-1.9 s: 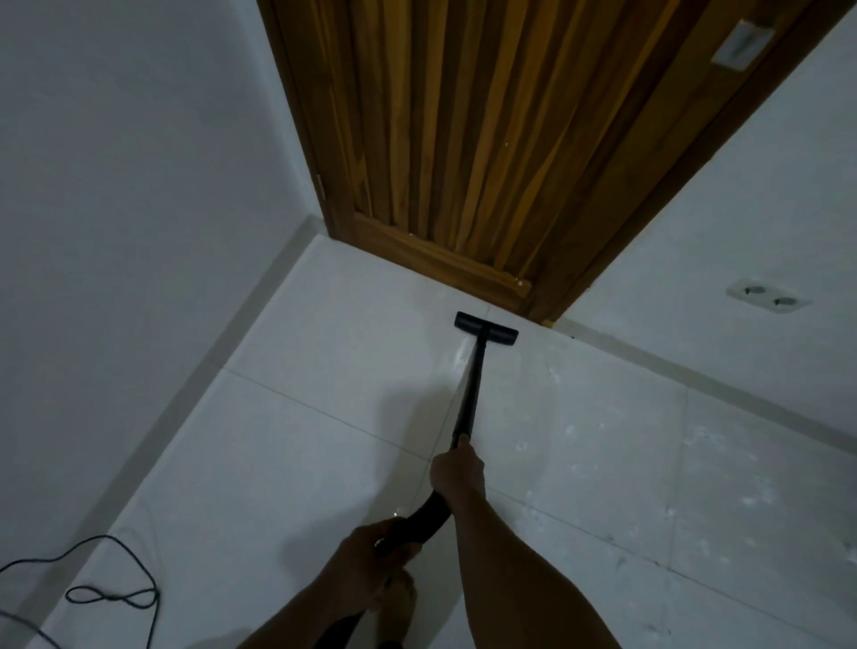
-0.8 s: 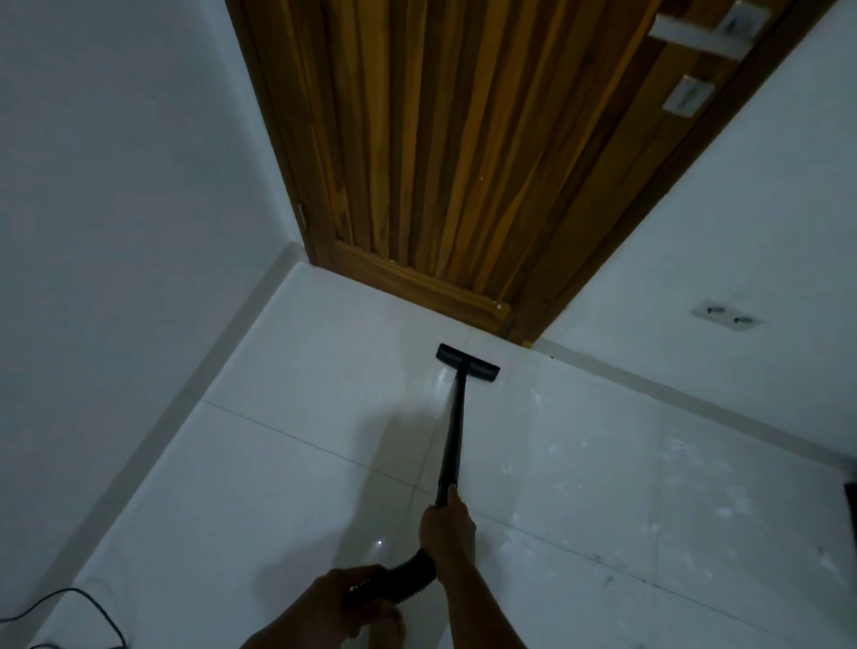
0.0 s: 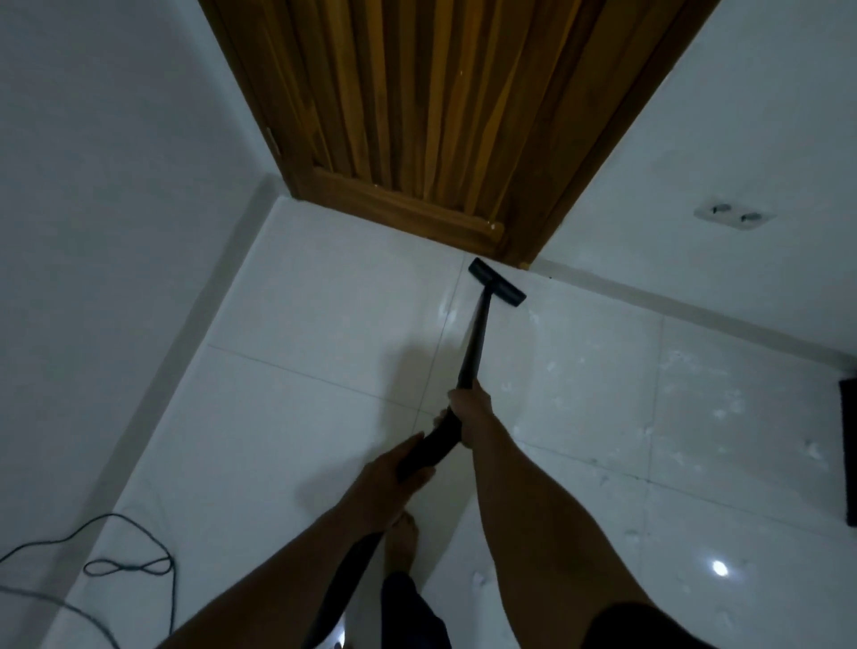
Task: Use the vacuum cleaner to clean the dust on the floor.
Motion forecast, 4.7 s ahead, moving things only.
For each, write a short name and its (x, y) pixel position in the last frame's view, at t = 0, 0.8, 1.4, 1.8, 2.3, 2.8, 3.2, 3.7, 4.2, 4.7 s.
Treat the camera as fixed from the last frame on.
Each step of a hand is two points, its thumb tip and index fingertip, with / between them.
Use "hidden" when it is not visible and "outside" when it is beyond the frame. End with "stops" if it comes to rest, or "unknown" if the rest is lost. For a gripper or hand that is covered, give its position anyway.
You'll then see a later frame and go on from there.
black vacuum wand with floor nozzle and hose: (474, 351) (417, 511) outside outside outside outside outside outside outside outside
left hand: (432, 463)/(417, 427) outside outside outside outside unknown
right hand: (451, 400)/(463, 383) (400, 581)/(425, 529) outside outside outside outside outside outside outside outside

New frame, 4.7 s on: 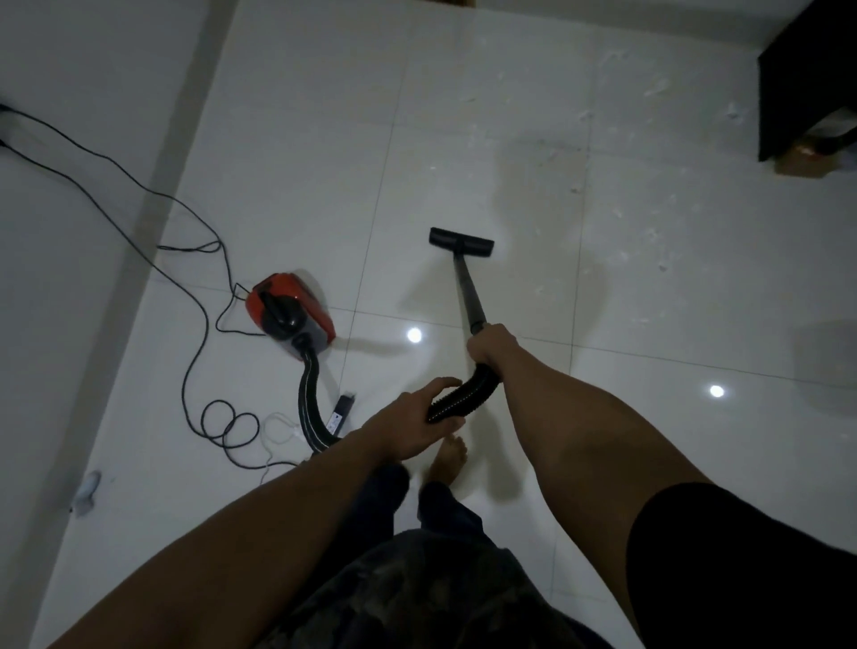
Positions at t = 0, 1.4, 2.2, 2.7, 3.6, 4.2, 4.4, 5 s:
black vacuum wand with floor nozzle and hose: (471, 300) (477, 70) outside outside outside outside outside (471, 96)
red and black vacuum canister: (289, 312) (319, 118) (290, 18) outside (301, 3) (292, 23) (281, 55) (302, 162)
left hand: (463, 417)/(463, 380) (458, 135)/(461, 120) (434, 19)/(436, 9) outside outside (414, 29)/(417, 5) (406, 70)/(413, 50) (430, 215)/(439, 191)
right hand: (477, 344)/(486, 336) (476, 133)/(486, 119) (455, 35)/(465, 35) outside outside (441, 15)/outside (437, 44)/(450, 26) (466, 178)/(485, 150)

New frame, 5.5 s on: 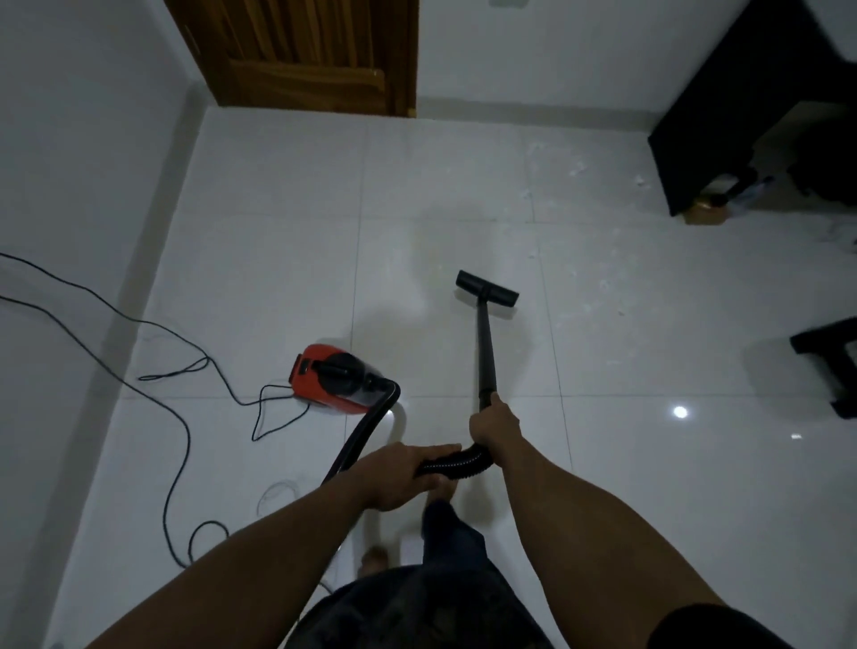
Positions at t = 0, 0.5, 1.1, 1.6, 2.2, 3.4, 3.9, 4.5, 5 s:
black vacuum wand with floor nozzle and hose: (486, 359) (476, 500) (505, 487) (558, 413) (550, 361) (524, 265) (535, 213) (534, 214) (520, 274)
red and black vacuum canister: (335, 377) (313, 449) (337, 392) (337, 392) (337, 392) (340, 389) stops
left hand: (443, 474)/(459, 439) (406, 633)/(429, 589) (454, 614)/(475, 566) (551, 539)/(550, 497) (555, 477)/(548, 447) (527, 341)/(524, 331) (566, 275)/(552, 285) (560, 281)/(549, 290) (527, 353)/(528, 341)
right hand: (480, 418)/(496, 392) (457, 550)/(479, 532) (496, 532)/(507, 521) (541, 463)/(553, 449) (540, 432)/(551, 411) (519, 316)/(531, 309) (542, 268)/(546, 256) (542, 268)/(546, 259) (522, 326)/(529, 316)

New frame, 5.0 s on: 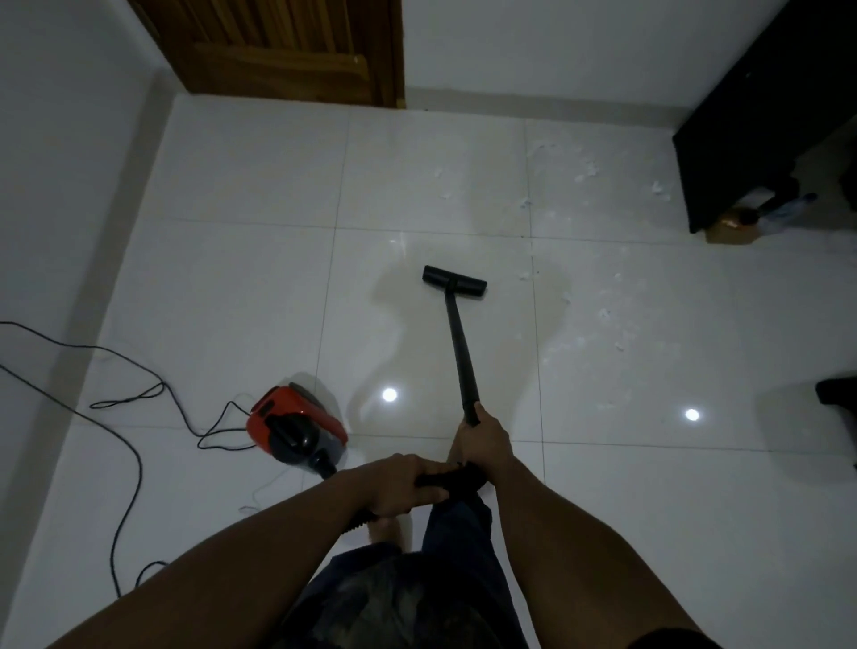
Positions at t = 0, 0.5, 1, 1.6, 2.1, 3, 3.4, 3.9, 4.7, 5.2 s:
black vacuum wand with floor nozzle and hose: (462, 359) (445, 332) (466, 223) (462, 132) (477, 70) (486, 56) (484, 96) (507, 205) (551, 513) outside
red and black vacuum canister: (296, 427) (296, 427) (293, 421) hidden hidden hidden hidden (331, 389) (343, 431) (337, 457)
left hand: (448, 486)/(459, 456) (433, 447)/(444, 421) (469, 313)/(465, 299) (450, 190)/(448, 186) (474, 119)/(472, 118) (481, 102)/(475, 104) (470, 165)/(469, 161) (477, 318)/(476, 301) outside outside
right hand: (464, 419)/(478, 399) (447, 384)/(460, 371) (470, 284)/(480, 269) (460, 187)/(473, 180) (478, 127)/(486, 121) (483, 111)/(492, 108) (479, 162)/(492, 152) (494, 281)/(511, 262) (527, 594)/(549, 550) outside

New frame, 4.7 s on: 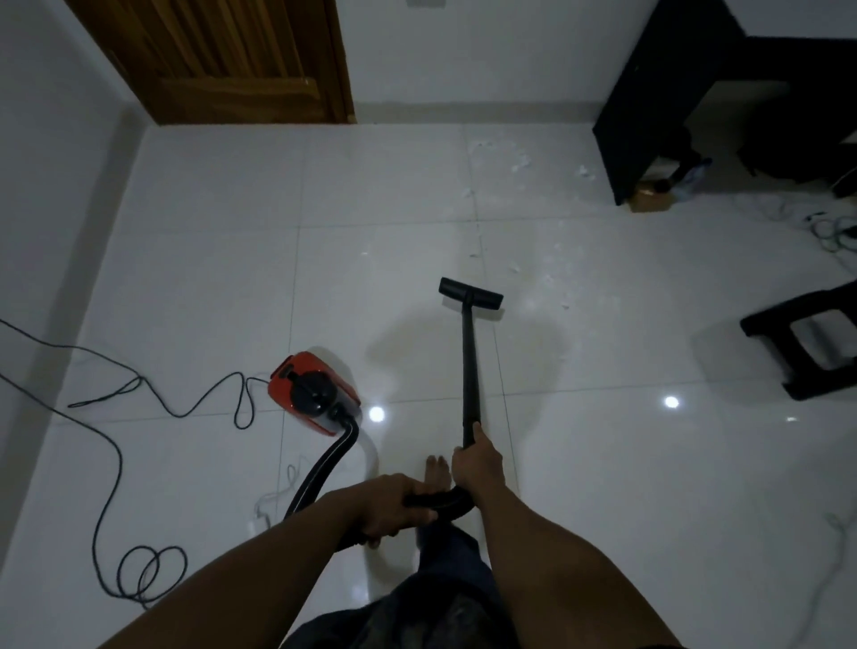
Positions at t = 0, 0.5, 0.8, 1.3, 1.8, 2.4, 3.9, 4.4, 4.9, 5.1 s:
black vacuum wand with floor nozzle and hose: (470, 375) (460, 538) (471, 564) (518, 469) (549, 380) (517, 274) (515, 156) (528, 151) (497, 119) (494, 105)
red and black vacuum canister: (313, 392) (285, 489) (313, 411) (313, 411) (313, 411) (349, 365) (380, 291) (377, 278) (350, 246) (350, 246)
left hand: (434, 511)/(444, 490) outside outside (506, 629)/(510, 590) (563, 498)/(555, 473) (527, 353)/(525, 345) (530, 215)/(520, 219) (526, 202)/(518, 205) (495, 158)/(491, 167) (486, 147)/(484, 153)
right hand: (459, 450)/(479, 420) (447, 595)/(468, 567) (455, 611)/(479, 585) (508, 549)/(527, 506) (556, 443)/(557, 414) (528, 333)/(527, 314) (523, 210)/(526, 197) (526, 201)/(532, 189) (497, 167)/(504, 158) (490, 147)/(499, 143)

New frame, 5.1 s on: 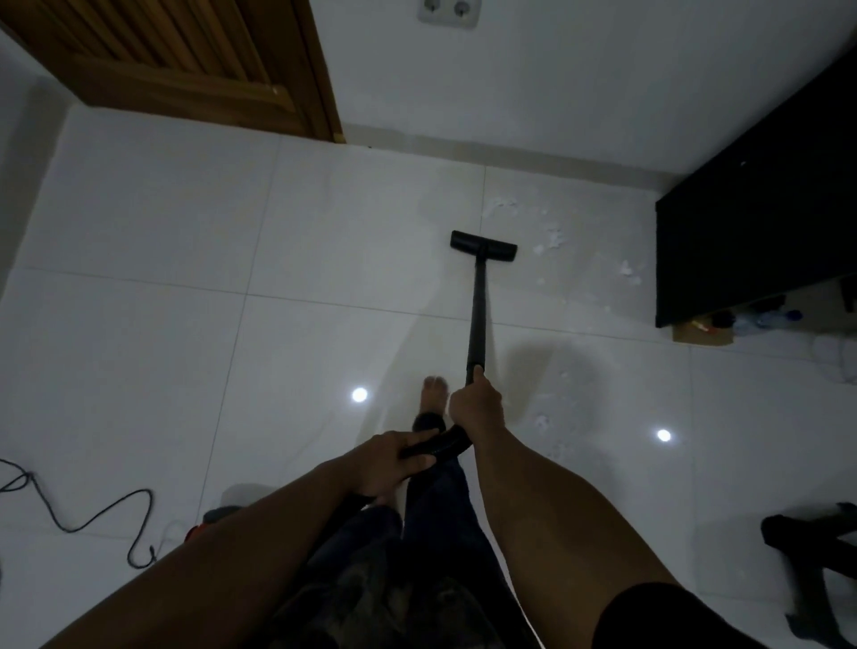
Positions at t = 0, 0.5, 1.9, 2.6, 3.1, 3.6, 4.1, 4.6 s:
black vacuum wand with floor nozzle and hose: (478, 324) (482, 247) (488, 175) (455, 310) (444, 498) outside outside outside
red and black vacuum canister: (212, 525) hidden hidden hidden outside outside outside outside
left hand: (435, 455)/(439, 427) (447, 365)/(451, 350) (470, 273)/(463, 256) (414, 465)/(421, 431) outside outside outside outside
right hand: (459, 387)/(481, 364) (474, 319)/(491, 294) (481, 241)/(492, 220) (444, 385)/(465, 358) (432, 564)/(459, 527) outside outside outside

